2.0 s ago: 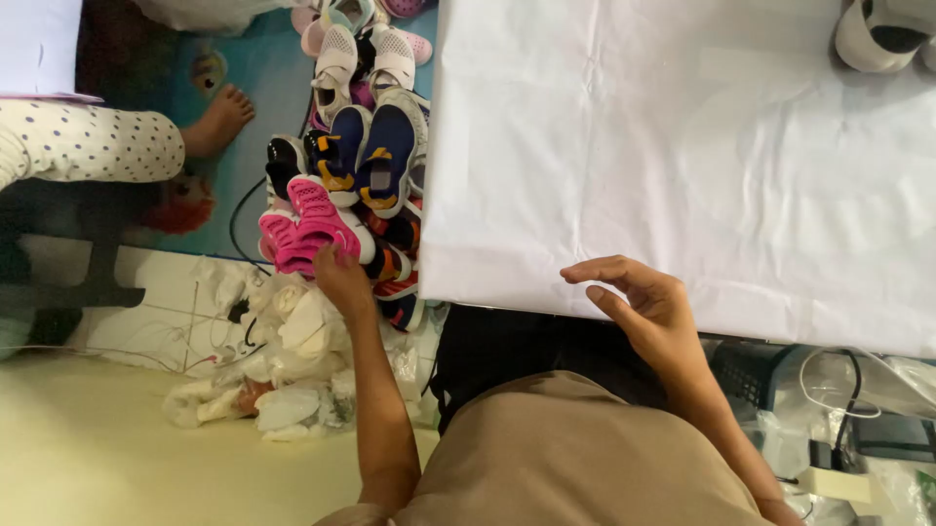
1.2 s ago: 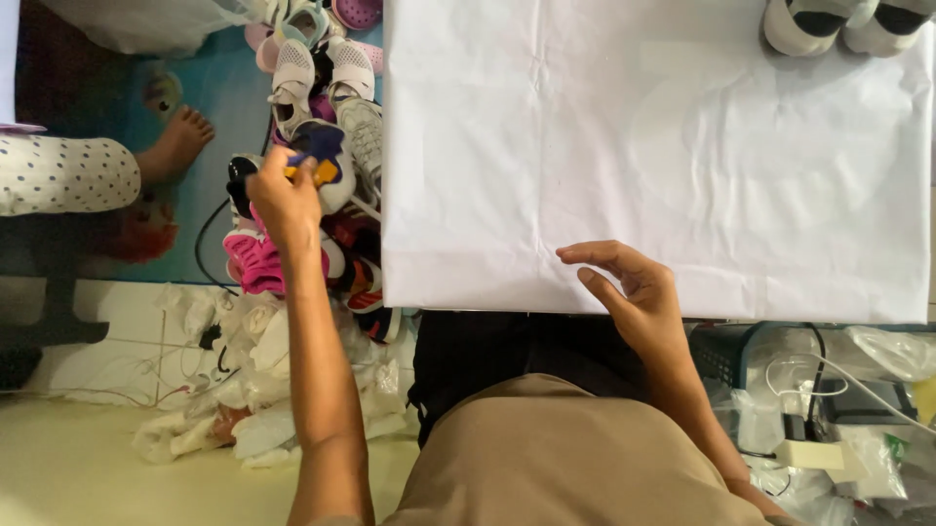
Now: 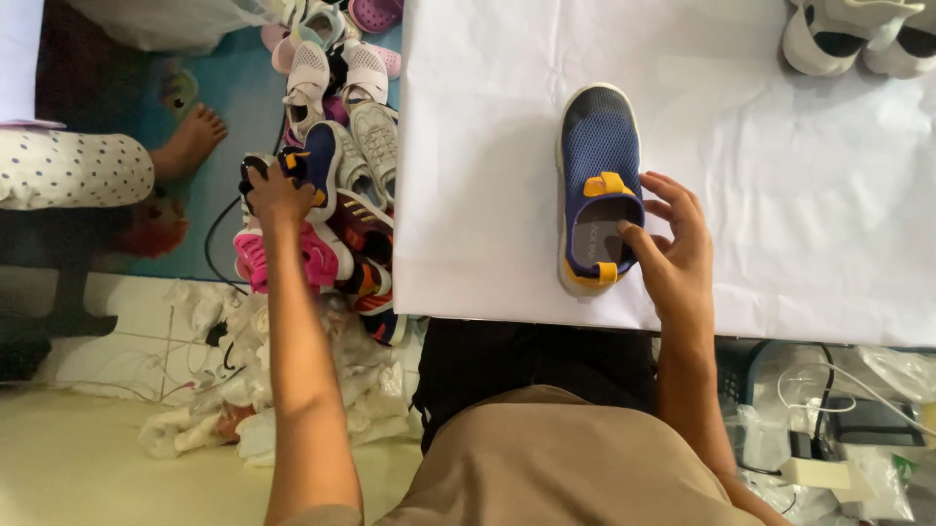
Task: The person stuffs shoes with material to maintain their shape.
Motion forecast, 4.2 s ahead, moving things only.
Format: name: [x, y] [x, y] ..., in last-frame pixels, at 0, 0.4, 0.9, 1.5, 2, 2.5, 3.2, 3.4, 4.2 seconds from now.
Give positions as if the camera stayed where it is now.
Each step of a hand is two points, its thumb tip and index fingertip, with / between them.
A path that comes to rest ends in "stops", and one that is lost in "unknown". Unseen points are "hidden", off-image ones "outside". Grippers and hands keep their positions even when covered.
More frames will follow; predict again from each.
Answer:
navy slip-on shoe with yellow tabs: [598, 187] [601, 188] [762, 178] [767, 191] stops
navy slip-on shoe with yellow tabs: [314, 168] [288, 149] [494, 142] [564, 194] [554, 204] [556, 199] [554, 201] [558, 202] [549, 195]
white paper stuffing wad: [257, 435] [257, 435] [257, 435] [257, 435] [269, 430] [264, 420] [264, 416] [271, 401] [353, 239]
left hand: [312, 186]/[274, 162] [304, 166]/[279, 167] [473, 265]/[461, 241] [401, 275]/[402, 246] [275, 414]/[300, 408] [251, 426]/[238, 436] [273, 395]/[255, 404] [266, 386]/[248, 381] [338, 261]/[307, 218]
right hand: [617, 226]/[639, 181] [662, 214]/[672, 213] [804, 205]/[832, 189] [578, 221]/[612, 165] [576, 241]/[570, 191] [580, 238]/[573, 190] [580, 242]/[569, 194] [583, 240]/[574, 195] [567, 210]/[574, 175]

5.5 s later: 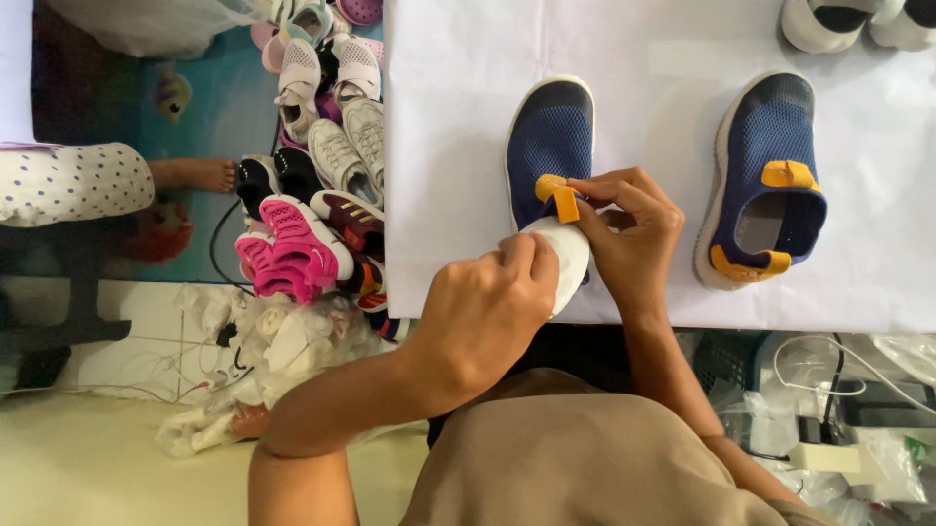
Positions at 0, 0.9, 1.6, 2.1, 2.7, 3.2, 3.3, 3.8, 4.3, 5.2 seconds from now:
white paper stuffing wad: [557, 260] [543, 216] [569, 274] [538, 236] [561, 259] [556, 230] hidden hidden hidden hidden
left hand: [515, 265]/[526, 237] [552, 254]/[534, 187] [531, 301]/[574, 257] [530, 252]/[547, 222] [550, 281]/[536, 245] [521, 207]/[525, 149] [526, 216]/[533, 159] [522, 212]/[548, 154] [547, 174]/[563, 147] [529, 153]/[552, 104]
right hand: [569, 206]/[572, 185] [580, 215]/[591, 170] [577, 219]/[545, 164] [556, 225]/[534, 187] [566, 187]/[559, 172] [558, 238]/[594, 163] [548, 254]/[589, 171] [559, 253]/[607, 155] [578, 229]/[596, 135] [590, 214]/[587, 117]

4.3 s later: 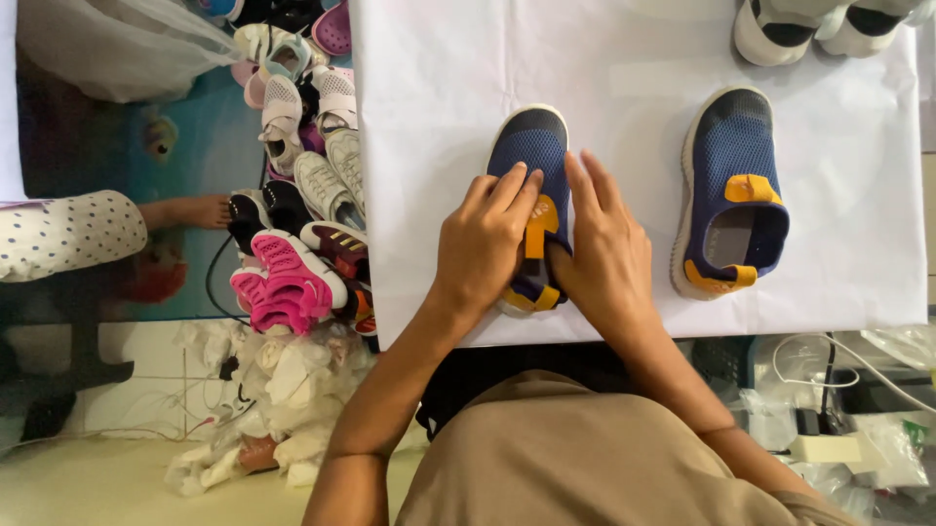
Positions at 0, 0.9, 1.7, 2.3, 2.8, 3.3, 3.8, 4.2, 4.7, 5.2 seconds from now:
navy slip-on shoe with yellow tabs: [531, 206] [543, 201] [536, 204] [530, 196] [534, 190] [590, 201] [579, 203] [579, 196] [586, 211] [545, 181]
left hand: [527, 196]/[540, 170] [510, 176]/[528, 130] [535, 245]/[515, 143] [600, 282]/[534, 215] [606, 277]/[553, 240] [556, 285]/[584, 237] [576, 285]/[565, 252] [582, 276]/[558, 226] [559, 248]/[559, 246] [523, 230]/[535, 238]
right hand: [562, 246]/[571, 156] [573, 231]/[561, 140] [561, 219]/[550, 147] [570, 224]/[570, 143] [613, 176]/[599, 143] [631, 174]/[554, 156] [659, 159]/[539, 160] [660, 175]/[557, 141] [668, 206]/[596, 148] [618, 174]/[571, 153]

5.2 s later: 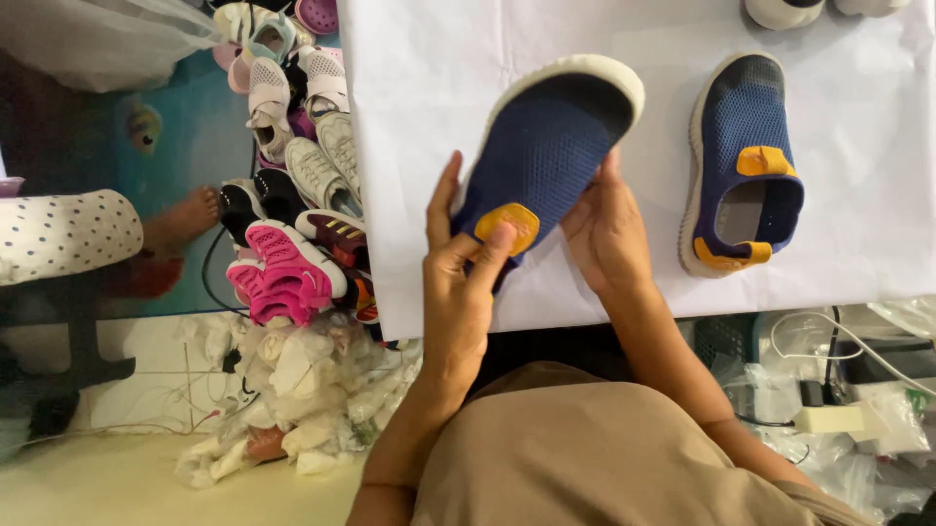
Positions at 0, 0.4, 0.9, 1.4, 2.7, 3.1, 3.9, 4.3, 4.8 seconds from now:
navy slip-on shoe with yellow tabs: [537, 172] [551, 190] [548, 207] [546, 204] [521, 216] [512, 220] [526, 191] [503, 181] [508, 184]
left hand: [514, 228]/[528, 234] [526, 228]/[512, 258] [524, 246]/[513, 214] [538, 288]/[516, 253] [544, 259]/[529, 220] [534, 253]/[523, 290] [470, 292]/[479, 240] [524, 292]/[537, 249] [512, 218]/[473, 154]
right hand: [615, 158]/[564, 137] [588, 238]/[554, 129] [570, 239]/[555, 168] [563, 233]/[554, 166] [527, 231]/[544, 152] [525, 213]/[520, 171] [558, 225]/[517, 144] [563, 211]/[580, 130] [542, 193]/[542, 162]

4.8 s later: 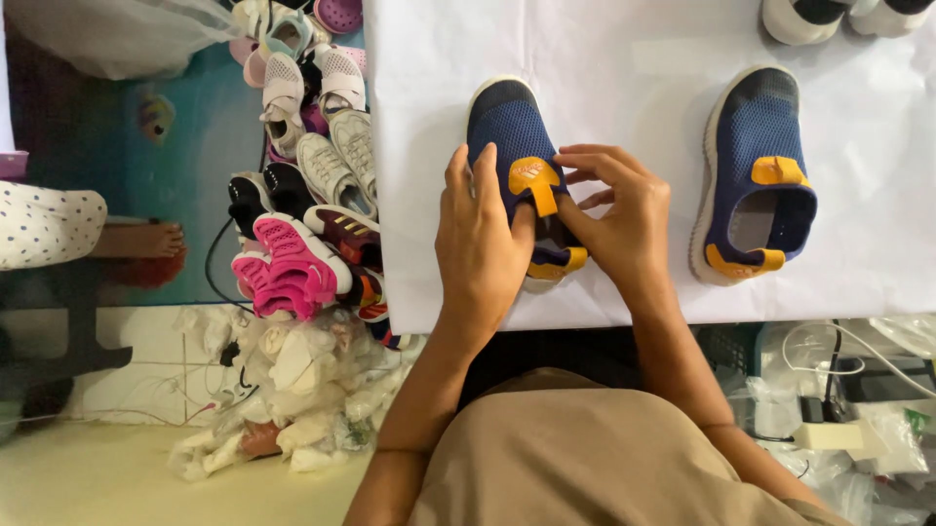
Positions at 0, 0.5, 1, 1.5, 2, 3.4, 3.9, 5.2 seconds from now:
navy slip-on shoe with yellow tabs: [524, 178] [528, 186] [544, 185] [549, 183] [554, 185] [563, 182] stops
left hand: [524, 213]/[490, 148] [508, 215]/[510, 158] [521, 205]/[520, 107] [542, 189]/[512, 133] [525, 215]/[508, 167] [559, 217]/[538, 158] [536, 186]/[535, 147] [525, 177]/[543, 120]
right hand: [556, 189]/[558, 158] [575, 218]/[560, 140] [587, 229]/[571, 146] [582, 218]/[576, 147] [594, 219]/[591, 145] [568, 215]/[598, 134] [588, 192]/[580, 118] [587, 207]/[585, 111]

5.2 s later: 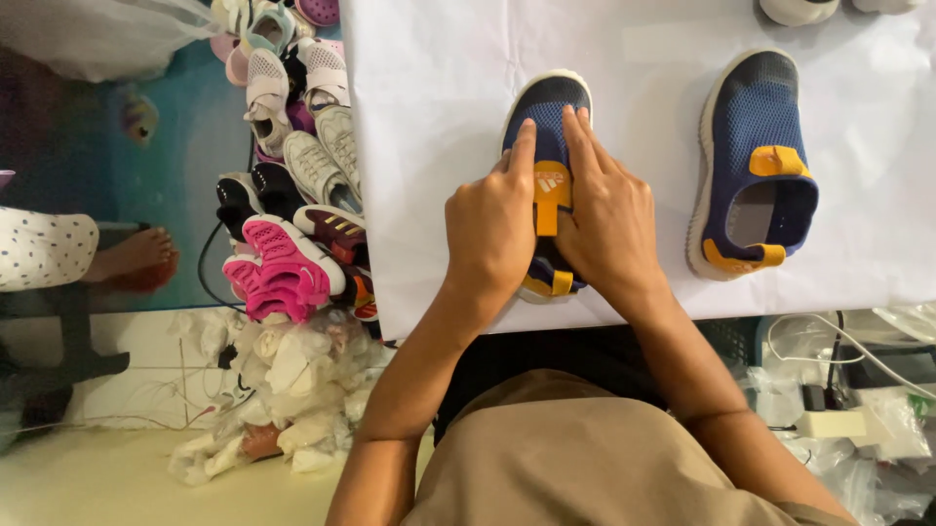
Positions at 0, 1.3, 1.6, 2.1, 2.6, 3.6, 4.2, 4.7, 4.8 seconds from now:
left hand: [511, 182]/[526, 122] [551, 221]/[524, 128] [552, 231]/[519, 150] [614, 268]/[569, 211] [634, 270]/[553, 224] [630, 299]/[559, 195] [614, 312]/[556, 225] [602, 295]/[551, 266] [597, 290]/[553, 265]
right hand: [577, 210]/[569, 111] [587, 206]/[584, 110] [578, 223]/[598, 127] [588, 230]/[619, 143] [583, 217]/[611, 157] [626, 203]/[632, 148] [584, 217]/[523, 203] [578, 218]/[535, 208] [579, 219]/[541, 211]

